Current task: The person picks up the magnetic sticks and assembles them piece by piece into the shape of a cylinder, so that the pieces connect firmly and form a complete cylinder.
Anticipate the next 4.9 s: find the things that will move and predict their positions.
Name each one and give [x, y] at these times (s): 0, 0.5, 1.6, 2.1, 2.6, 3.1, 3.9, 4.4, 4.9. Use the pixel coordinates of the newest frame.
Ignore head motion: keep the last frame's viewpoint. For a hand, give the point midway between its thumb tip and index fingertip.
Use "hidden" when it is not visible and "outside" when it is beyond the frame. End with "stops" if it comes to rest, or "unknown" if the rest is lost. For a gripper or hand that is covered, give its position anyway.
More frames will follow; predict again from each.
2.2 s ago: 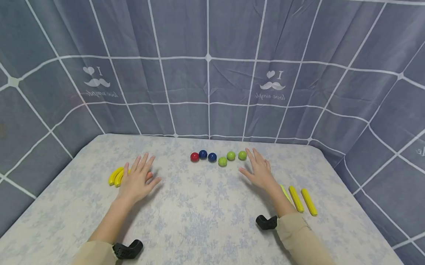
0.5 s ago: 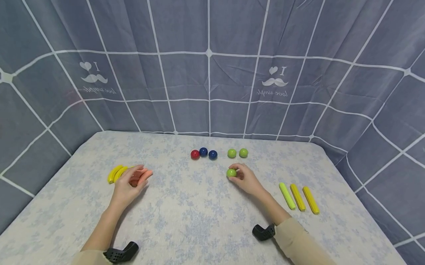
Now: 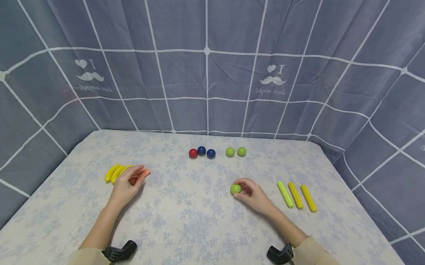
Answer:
green magnetic ball: [235, 190] [235, 189] [234, 189] [234, 190] [234, 190] [232, 189] [222, 192] [213, 188] [214, 192]
pink curved magnetic stick: [142, 176] [152, 178] [196, 186] [219, 194] [220, 195] [220, 199] [225, 210] [227, 196] [229, 192]
left hand: [142, 174] [148, 179] [196, 184] [220, 193] [222, 194] [222, 195] [221, 191] [215, 187] [214, 193]
right hand: [233, 190] [232, 190] [231, 190] [231, 190] [231, 190] [230, 190] [227, 190] [224, 198] [229, 186]

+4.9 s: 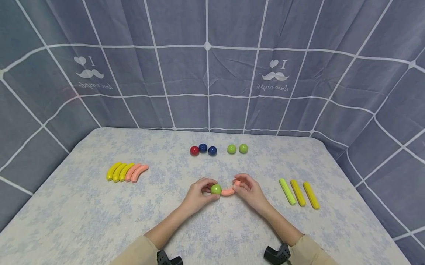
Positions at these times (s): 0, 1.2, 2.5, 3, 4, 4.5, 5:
pink curved magnetic stick: [139, 172] [138, 170] [177, 170] [205, 175] stops
left hand: [216, 191] [147, 167] [176, 168] [204, 174] [219, 190] [221, 196] [220, 198]
right hand: [231, 183] [228, 184] [228, 184] [227, 185] [227, 186] [230, 174] [242, 146]

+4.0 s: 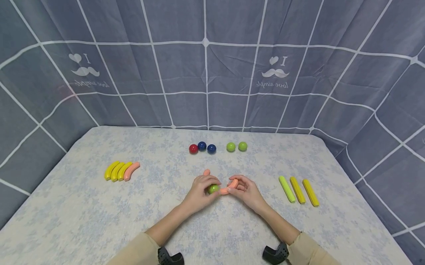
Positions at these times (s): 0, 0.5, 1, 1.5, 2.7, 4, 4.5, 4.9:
green magnetic ball: [213, 189] [211, 193] [210, 195] [210, 195] [210, 194] [203, 195] stops
green magnetic ball: [242, 146] [242, 146] [242, 146] [243, 147] [234, 181] [229, 199] stops
pink curved magnetic stick: [230, 188] [227, 191] [227, 192] [227, 192] [226, 193] [213, 206] stops
left hand: [219, 189] [220, 195] [220, 197] [220, 197] [219, 197] [205, 181] stops
right hand: [227, 185] [230, 172] [242, 144] [241, 146] [233, 180] [226, 179] [230, 146] [228, 148]

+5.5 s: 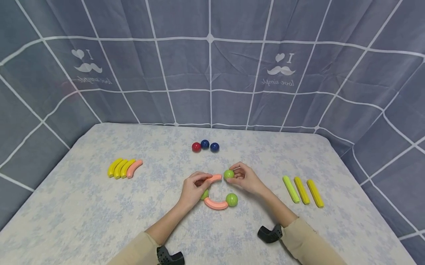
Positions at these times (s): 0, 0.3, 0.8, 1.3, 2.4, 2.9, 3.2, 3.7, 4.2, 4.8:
green magnetic ball: [205, 194] [205, 194] [205, 194] [203, 196] [227, 204] [230, 192] [232, 188] stops
green magnetic ball: [232, 199] [232, 199] [232, 199] [232, 196] [222, 178] [211, 173] [208, 175] stops
green magnetic ball: [228, 174] [227, 178] [226, 178] [222, 178] [202, 189] [201, 192] [205, 197] stops
pink curved magnetic stick: [216, 205] [216, 205] [216, 205] [217, 205] [231, 190] [223, 178] stops
pink curved magnetic stick: [212, 179] [212, 180] [212, 180] [209, 182] [210, 204] [216, 201] [221, 200] stops
pink curved magnetic stick: [133, 167] [133, 167] [133, 167] [133, 167] [133, 167] [133, 167] [133, 167] [133, 167] [135, 167] [146, 169]
left hand: [210, 179] [210, 179] [209, 179] [209, 181] [207, 197] [208, 196] [207, 198] [177, 176] [140, 165] [146, 167]
right hand: [227, 175] [225, 179] [225, 179] [225, 197] [228, 182] [225, 190] [229, 188] stops

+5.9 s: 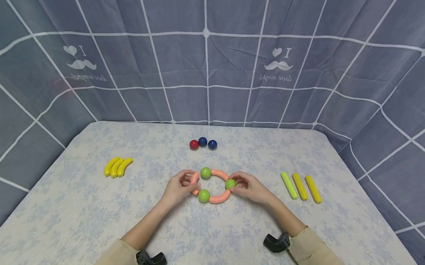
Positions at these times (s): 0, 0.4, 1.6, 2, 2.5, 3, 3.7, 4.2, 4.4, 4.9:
green magnetic ball: [204, 196] [204, 196] [204, 196] [204, 196] [204, 196] [204, 196] [204, 196] [204, 196] [204, 196] [215, 206]
pink curved magnetic stick: [220, 198] [220, 198] [220, 198] [220, 198] [220, 198] [220, 198] [220, 198] [220, 198] [220, 198] [229, 199]
pink curved magnetic stick: [194, 183] [196, 184] [198, 184] [199, 184] [198, 185] [199, 185] [199, 185] [199, 185] [199, 185] [202, 198]
yellow straight magnetic stick: [313, 189] [313, 189] [313, 189] [313, 189] [313, 189] [311, 188] [251, 173] [235, 176] [234, 175] [234, 171]
right hand: [227, 185] [227, 185] [227, 186] [241, 176] [305, 173] [305, 182] [253, 168] [235, 174] [231, 178] [228, 181]

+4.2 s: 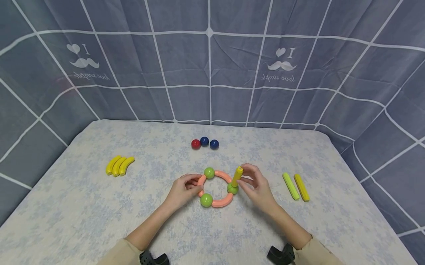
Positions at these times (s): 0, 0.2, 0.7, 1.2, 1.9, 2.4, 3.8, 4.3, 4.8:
green magnetic ball: [232, 188] [232, 188] [232, 183] [227, 175] [221, 170] [221, 170] [221, 170] [209, 174] [205, 185]
green magnetic ball: [210, 173] [210, 173] [205, 180] [208, 193] [208, 190] [207, 190] [208, 191] [216, 200] [230, 201]
green magnetic ball: [207, 200] [207, 200] [217, 207] [238, 200] [237, 191] [237, 191] [236, 191] [234, 182] [229, 175]
pink curved magnetic stick: [224, 176] [224, 176] [219, 176] [214, 179] [210, 175] [210, 175] [210, 175] [204, 188] [213, 201]
pink curved magnetic stick: [224, 202] [224, 202] [231, 199] [238, 186] [233, 176] [233, 176] [233, 176] [223, 173] [217, 174]
pink curved magnetic stick: [201, 185] [201, 185] [204, 198] [222, 206] [222, 199] [222, 199] [222, 199] [231, 197] [237, 188]
yellow straight magnetic stick: [237, 177] [236, 176] [236, 171] [229, 163] [222, 157] [222, 157] [222, 157] [209, 162] [205, 174]
yellow straight magnetic stick: [301, 187] [301, 187] [301, 187] [301, 187] [301, 187] [301, 186] [239, 180] [239, 171] [233, 163]
left hand: [199, 183] [200, 181] [204, 182] [209, 194] [207, 192] [207, 191] [206, 182] [205, 180] [205, 183]
right hand: [237, 174] [233, 178] [230, 182] [226, 173] [294, 173] [295, 175] [233, 191] [232, 180] [228, 173]

